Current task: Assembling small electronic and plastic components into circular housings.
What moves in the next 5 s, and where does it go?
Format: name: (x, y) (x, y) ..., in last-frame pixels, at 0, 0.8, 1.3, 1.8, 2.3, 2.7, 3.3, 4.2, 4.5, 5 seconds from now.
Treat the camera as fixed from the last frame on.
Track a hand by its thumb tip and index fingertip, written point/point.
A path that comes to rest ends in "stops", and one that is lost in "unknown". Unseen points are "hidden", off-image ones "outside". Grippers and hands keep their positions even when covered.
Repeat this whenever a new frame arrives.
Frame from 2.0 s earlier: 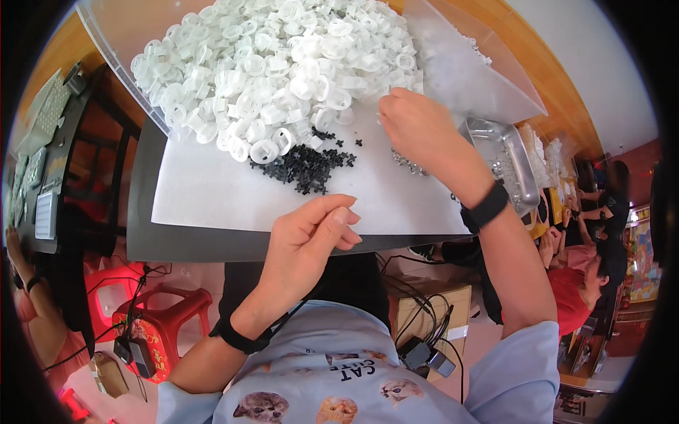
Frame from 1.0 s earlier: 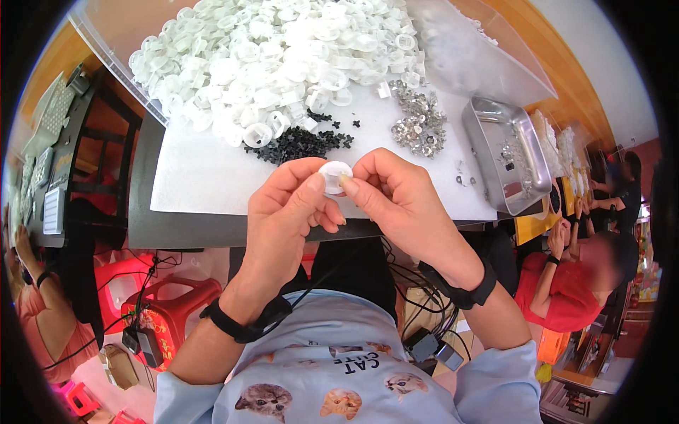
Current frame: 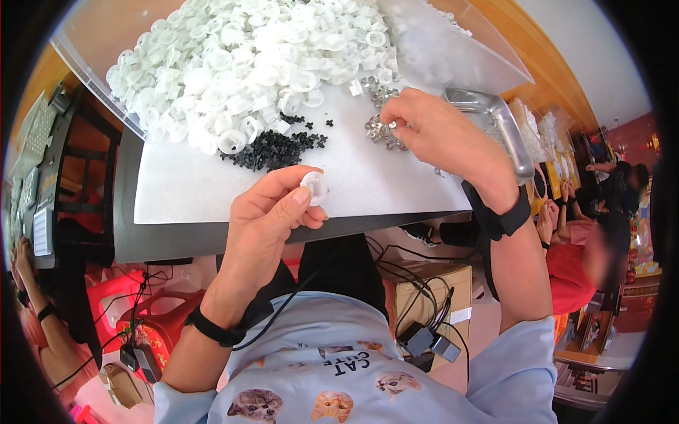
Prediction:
small metal contact clip: hidden hidden hidden hidden (349, 152) (348, 148) (311, 190) stops
left hand: (301, 189)/(315, 172) (297, 186)/(318, 173) (296, 187)/(316, 173) (295, 185)/(316, 172) (296, 185)/(316, 173) (292, 183)/(314, 172) (289, 176)/(317, 173) (287, 176)/(315, 174) unknown
right hand: (405, 121)/(397, 120) (383, 117)/(382, 118) (381, 118)/(382, 116) (366, 118)/(367, 120) (374, 150)/(361, 146) (359, 151)/(367, 150) (330, 192)/(339, 195) (326, 200)/(317, 191) (326, 203)/(320, 193) (321, 214)/(327, 196)

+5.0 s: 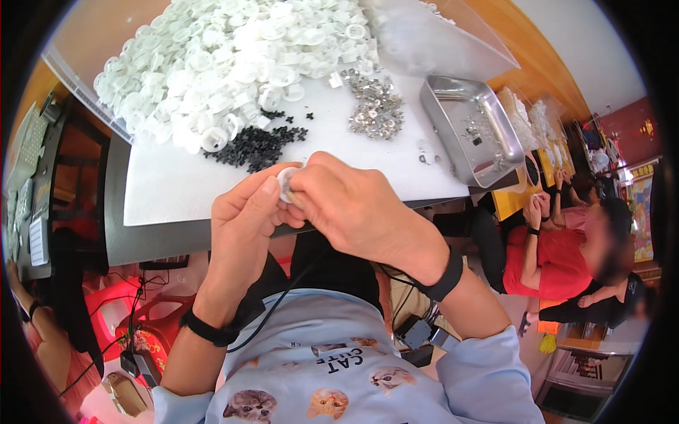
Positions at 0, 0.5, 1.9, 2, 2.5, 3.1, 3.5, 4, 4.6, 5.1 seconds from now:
left hand: (268, 179)/(298, 169) (267, 179)/(294, 167) (274, 178)/(294, 165) (274, 179)/(294, 166) (274, 186)/(285, 165) (277, 193)/(283, 166) (275, 189)/(283, 165) (266, 183)/(286, 162) (271, 183)/(296, 171) (264, 177)/(293, 171)
right hand: (303, 206)/(308, 187) (306, 204)/(306, 185) (312, 196)/(310, 189) (313, 194)/(309, 189) (295, 192)/(301, 188) (300, 194)/(308, 194) (298, 195)/(306, 195) (291, 190)/(300, 191) (333, 107)/(327, 102) (329, 113)/(320, 108)

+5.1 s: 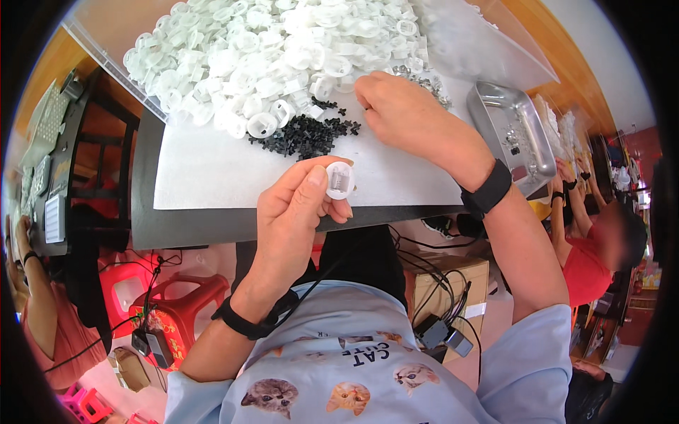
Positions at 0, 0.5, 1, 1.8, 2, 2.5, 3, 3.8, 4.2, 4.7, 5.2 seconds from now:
small metal contact clip: (337, 181) (334, 178) (332, 179) (328, 183) (326, 183) (332, 187) (337, 185) (344, 185) (346, 185) stops
small black plastic switch: hidden hidden hidden hidden hidden hidden (329, 173) (339, 175) (341, 175) (344, 174) (346, 173)
left hand: (318, 171)/(345, 166) (308, 163)/(344, 163) (306, 162)/(343, 162) (297, 145)/(331, 189) (297, 145)/(331, 191) (299, 149)/(331, 194) (310, 157)/(346, 171) (334, 184)/(352, 162) (335, 184)/(353, 164) (337, 184)/(354, 165) (345, 177)/(357, 164)
right hand: (379, 109)/(369, 102) (383, 116)/(381, 118) (384, 127)/(383, 130) (332, 165)/(340, 167) (332, 169)/(341, 167) (332, 174)/(336, 153) (350, 165)/(359, 164) (353, 177)/(367, 187) stops

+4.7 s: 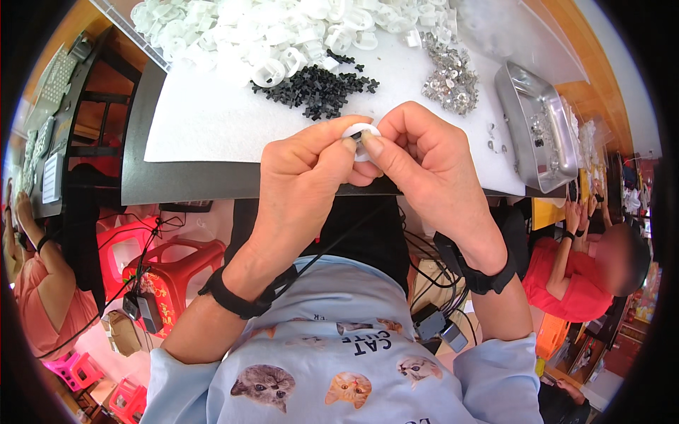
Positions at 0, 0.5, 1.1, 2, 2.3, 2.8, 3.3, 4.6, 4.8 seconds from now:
left hand: (347, 143)/(369, 125) (358, 135)/(373, 124) (354, 140)/(375, 129) (351, 142)/(374, 128) (353, 143)/(372, 126) (367, 146)/(373, 126) (370, 155)/(383, 141) (340, 119)/(366, 113) (352, 125)/(374, 124)
right hand: (371, 140)/(385, 152) (371, 142)/(382, 152) (379, 145)/(384, 154) (379, 140)/(384, 152) (376, 144)/(382, 152) (388, 147)/(396, 152) (516, 8)/(515, 9) (481, 99)/(476, 89) (485, 105)/(479, 98)

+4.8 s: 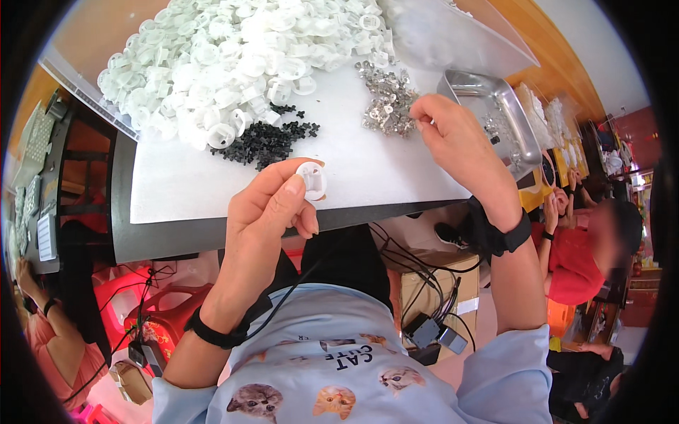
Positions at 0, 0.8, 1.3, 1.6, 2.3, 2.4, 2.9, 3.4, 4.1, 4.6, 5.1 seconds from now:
small metal contact clip: hidden hidden (402, 137) (338, 167) (312, 176) (314, 175) (309, 179) (310, 175) hidden hidden (306, 183)
left hand: (294, 175)/(318, 167) (302, 175)/(323, 169) (296, 173)/(320, 167) (296, 169)/(321, 166) (287, 167)/(320, 167) (287, 167)/(320, 167) (288, 169)/(319, 166) (296, 179)/(314, 161) (299, 188)/(307, 159) (301, 189)/(309, 160) (285, 175)/(316, 165)
right hand: (427, 121)/(422, 115) (428, 143)/(423, 134) (412, 142)/(418, 142) (354, 179)/(362, 170) (329, 188)/(330, 176) (332, 192)/(328, 178) (339, 202)/(322, 181) (318, 185)/(320, 187) (319, 188)/(316, 188) (320, 188)/(319, 190) (329, 179)/(331, 166)

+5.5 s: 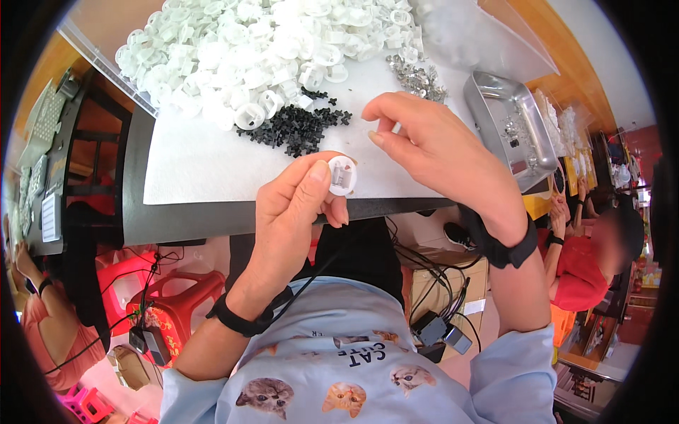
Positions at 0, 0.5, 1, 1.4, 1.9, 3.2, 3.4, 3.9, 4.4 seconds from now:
small black plastic switch: hidden (352, 124) (361, 126) (369, 128) (368, 129) (325, 168) (327, 169) (332, 171) (336, 173)
left hand: (317, 165)/(347, 163) (318, 163)/(349, 162) (317, 161)/(346, 159) (316, 160)/(344, 155) (315, 158)/(344, 156) (308, 139)/(334, 176) (308, 139)/(333, 176) (317, 147)/(338, 185) (322, 155)/(352, 161)
right hand: (383, 133)/(381, 121) (371, 124)/(362, 123) (366, 125)/(369, 121) (387, 132)/(383, 128) (383, 131)/(381, 129) (337, 162)/(343, 161) (336, 164)/(342, 161) (332, 176)/(335, 165) (350, 177)/(368, 200)

